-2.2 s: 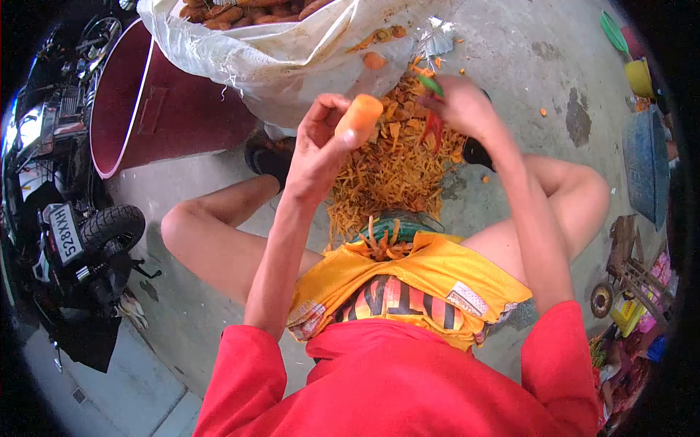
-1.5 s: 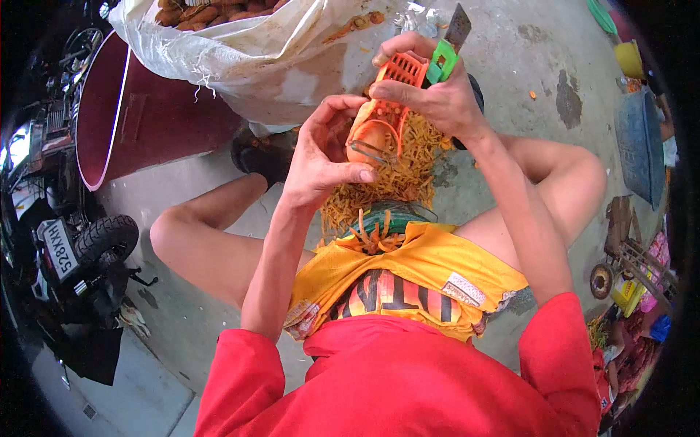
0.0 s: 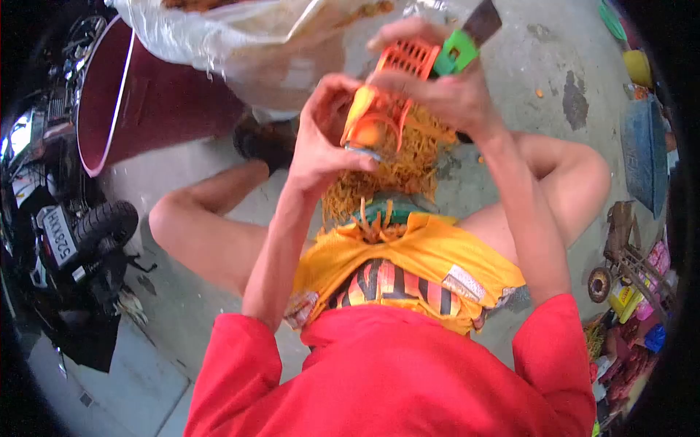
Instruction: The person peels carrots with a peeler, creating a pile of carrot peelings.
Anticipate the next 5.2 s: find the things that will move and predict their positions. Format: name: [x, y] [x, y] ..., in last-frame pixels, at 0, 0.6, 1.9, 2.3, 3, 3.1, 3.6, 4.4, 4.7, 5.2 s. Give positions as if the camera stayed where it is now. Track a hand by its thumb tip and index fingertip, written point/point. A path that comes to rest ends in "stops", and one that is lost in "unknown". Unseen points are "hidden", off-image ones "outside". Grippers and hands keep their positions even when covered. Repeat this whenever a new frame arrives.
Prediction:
short stubby carrot: [365, 118] [381, 180] [429, 136] [387, 84] [356, 107] [353, 97] [359, 125] [336, 94] [358, 110] [353, 114]
orange plastic peeler: [393, 91] [400, 71] hidden [426, 64] [426, 26] [397, 78] [436, 27] [429, 27] [433, 32] [406, 77]
green-handled utility knife: [459, 49] hidden hidden [487, 27] [483, 12] [469, 36] [488, 15] [497, 14] [503, 18] [485, 44]
left hand: [380, 166]/[361, 85] [336, 95]/[337, 84] [423, 147]/[426, 121] [400, 143]/[397, 58] [377, 158]/[367, 66] [374, 148]/[362, 65] [366, 182]/[367, 78] [349, 143]/[355, 59] [367, 168]/[367, 70] [362, 175]/[365, 77]
right hand: [385, 80]/[377, 46] [394, 34]/[403, 19] [503, 44]/[518, 26] [418, 50]/[421, 8] [407, 14]/outside [392, 41]/[398, 16] [419, 12]/[423, 1] [415, 21]/outside [415, 25]/outside [388, 61]/[400, 29]

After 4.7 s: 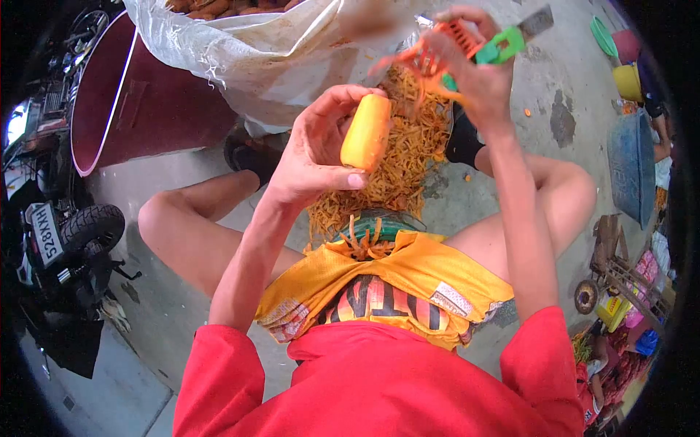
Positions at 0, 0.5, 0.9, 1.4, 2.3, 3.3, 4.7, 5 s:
short stubby carrot: [366, 133] [362, 137] [369, 149] [365, 134] [339, 107] hidden hidden hidden
orange plastic peeler: [434, 57] [407, 101] [413, 71] [424, 67] [378, 146] [409, 139] [441, 112] [442, 102]
green-handled utility knife: [502, 46] [484, 71] [486, 53] [500, 50] [379, 107] [400, 94] [441, 68] [444, 57]
left hand: [365, 187]/[368, 91] [360, 194]/[366, 98] [357, 203]/[363, 103] [364, 193]/[362, 92] [348, 111]/[342, 109] [86, 111]/[82, 83] outside outside
right hand: [418, 49]/[432, 23] [391, 84]/[404, 53] [400, 62]/[416, 23] [419, 47]/[430, 17] [362, 121]/[370, 109] [387, 117]/[411, 109] [423, 85]/[444, 81] [427, 72]/[448, 67]

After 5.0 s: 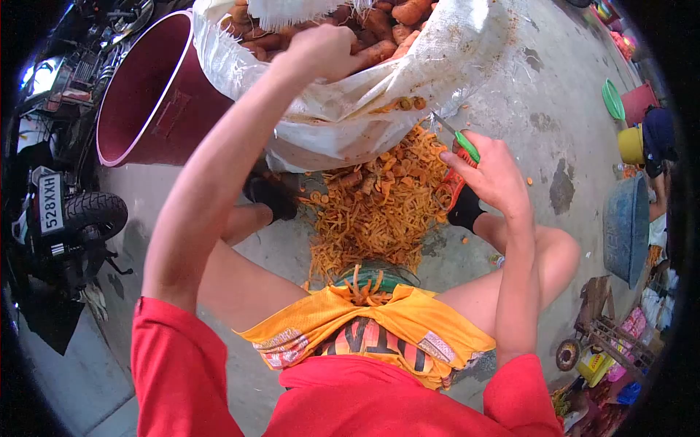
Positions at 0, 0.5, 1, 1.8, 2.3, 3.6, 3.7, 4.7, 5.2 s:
long split carrot: [370, 56] [344, 31] [379, 156] [364, 196] [372, 200] [362, 208] stops
orange plastic peeler: [455, 181] [466, 184] [428, 191] [418, 182] [409, 182] [425, 158] [385, 216] [378, 219] [434, 147]
green-handled utility knife: [464, 142] [481, 141] [445, 162] [463, 163] [455, 169] [470, 150] [422, 223] [419, 223] [464, 144]
left hand: [361, 57]/[344, 48] [334, 40]/[333, 19] [389, 143]/[391, 134] [360, 166]/[380, 166] [370, 175]/[385, 171] [369, 178]/[380, 174] [368, 179]/[379, 173] [361, 167]/[381, 169] [365, 177]/[380, 176]
right hand: [447, 155]/[465, 151] [461, 152]/[478, 148] [424, 173]/[438, 165] [404, 176]/[415, 156] [404, 167]/[417, 153] [417, 151]/[426, 143] [393, 184]/[401, 173] [395, 191]/[396, 168] [414, 152]/[422, 144]

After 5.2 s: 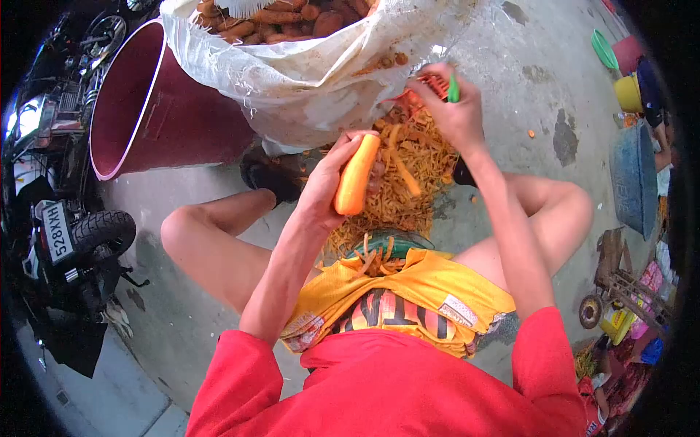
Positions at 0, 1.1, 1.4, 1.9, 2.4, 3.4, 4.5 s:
long split carrot: [357, 175] [358, 173] [362, 177] [359, 177] [356, 174] [356, 170] [339, 136]
orange plastic peeler: [421, 96] [416, 112] [421, 96] [392, 145] [413, 108] [423, 94] [404, 153]
green-handled utility knife: [453, 90] [460, 100] [463, 83] [428, 127] [459, 88] [463, 79] [404, 125]
left hand: [356, 138]/[371, 135] [354, 136]/[374, 137] [357, 139]/[377, 138] [357, 133]/[375, 135] [351, 133]/[371, 137] [352, 136]/[372, 136] [330, 123]/[346, 128]
right hand: [401, 104]/[409, 96] [400, 100]/[409, 90] [405, 95]/[413, 85] [382, 133]/[391, 116] [399, 101]/[407, 86] [409, 89]/[419, 80] [394, 140]/[401, 127]

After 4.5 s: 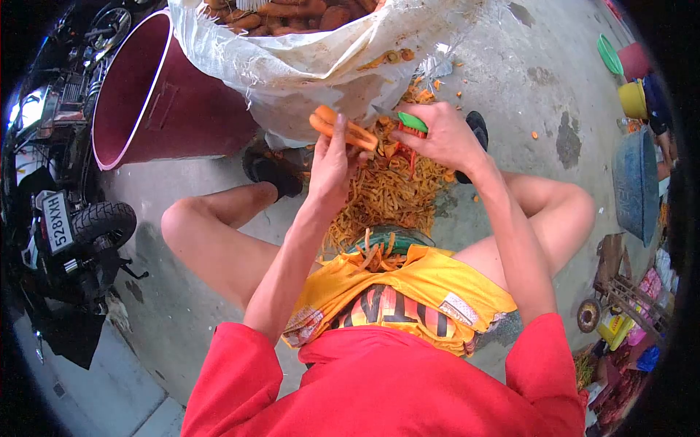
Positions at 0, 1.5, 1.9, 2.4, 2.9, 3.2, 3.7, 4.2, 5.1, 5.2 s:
long split carrot: [343, 129] [374, 136] [377, 183] [348, 170] [347, 170] [345, 171] [337, 166] [331, 163] [377, 184] [374, 180]
orange plastic peeler: [408, 147] [423, 140] [395, 105] [341, 107] [333, 107] [333, 110] [325, 108] [311, 108] [321, 114] [360, 131]
green-handled utility knife: [409, 120] [425, 103] [433, 109] [395, 124] [373, 150] [369, 154] [362, 164] [366, 179] [408, 166] [406, 162]
left hand: [335, 116]/[351, 121] [383, 137]/[387, 117] [376, 128]/[384, 145] [329, 120]/[343, 132] [318, 115]/[340, 116] [317, 117]/[339, 121] [313, 116]/[327, 122] [302, 121]/[318, 127] [328, 132]/[347, 144] [355, 139]/[362, 156]
right hand: [398, 134]/[406, 122] [419, 121]/[428, 114] [440, 62]/[406, 84] [389, 128]/[398, 124] [362, 210]/[383, 152] [357, 211]/[380, 157] [347, 208]/[377, 166] [345, 203]/[383, 183] [416, 172]/[410, 156] [415, 167]/[409, 152]

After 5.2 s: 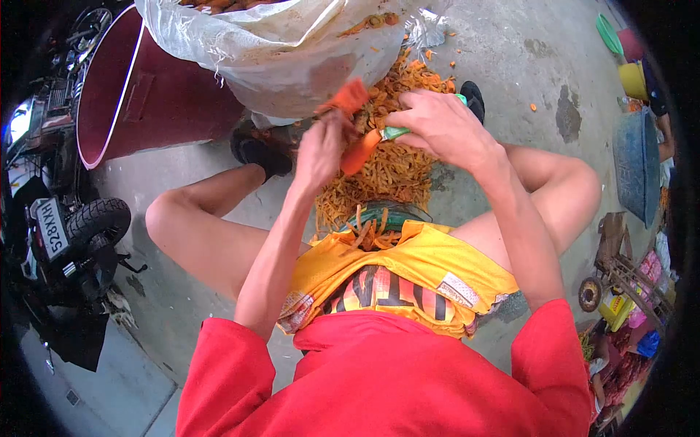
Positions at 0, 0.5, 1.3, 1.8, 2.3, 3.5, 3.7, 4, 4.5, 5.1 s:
long split carrot: [360, 152] [340, 118] [351, 113] [350, 112] [338, 113] [364, 149] [353, 160] [339, 182] hidden hidden
orange plastic peeler: [343, 102] [344, 88] [354, 69] [354, 66] [330, 69] [348, 96] [348, 105] [340, 127] [395, 85] [402, 86]
green-handled utility knife: [395, 131] [404, 103] [374, 93] [375, 92] [363, 122] [380, 76] [396, 62] [365, 94] [425, 46] [423, 52]
left hand: [337, 110]/[347, 128] [328, 102]/[349, 109] [330, 87]/[363, 90] [325, 84]/[359, 91] [309, 88]/[344, 99] [337, 117]/[362, 130] [333, 124]/[350, 143] [317, 140]/[337, 167] [78, 54]/[71, 52] outside
right hand: [405, 137]/[398, 120] [399, 117]/[409, 111] [349, 158]/[379, 89] [345, 157]/[378, 88] [336, 156]/[376, 125] [375, 83]/[376, 75] [369, 75]/[378, 63] [347, 112]/[349, 113] [405, 46]/[409, 56] [405, 59]/[416, 55]

